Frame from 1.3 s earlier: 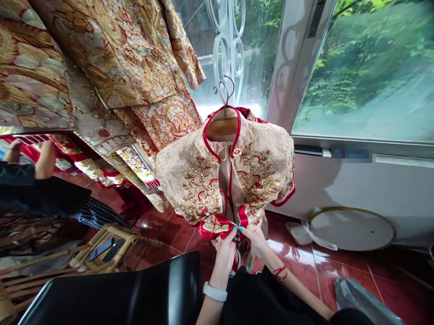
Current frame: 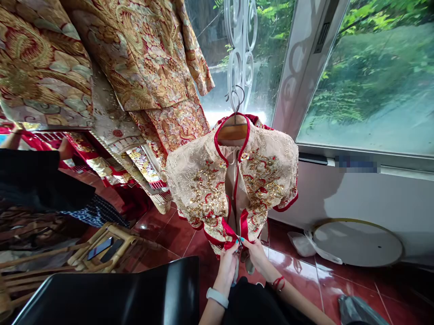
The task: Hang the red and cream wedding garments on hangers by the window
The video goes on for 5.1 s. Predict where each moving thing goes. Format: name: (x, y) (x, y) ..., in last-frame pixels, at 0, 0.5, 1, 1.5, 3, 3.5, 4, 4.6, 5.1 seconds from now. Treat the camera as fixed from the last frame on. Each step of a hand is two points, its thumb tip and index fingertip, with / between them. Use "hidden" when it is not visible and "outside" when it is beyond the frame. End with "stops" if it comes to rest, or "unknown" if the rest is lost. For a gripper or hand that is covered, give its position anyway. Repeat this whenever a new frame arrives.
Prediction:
right hand: (240, 240)/(242, 239) (249, 240)/(255, 239) (242, 245)/(242, 239) (241, 238)/(241, 244) (235, 213)/(237, 223) (240, 209)/(241, 220) (246, 202)/(244, 214) (239, 176)/(243, 186) (227, 201)/(233, 212)

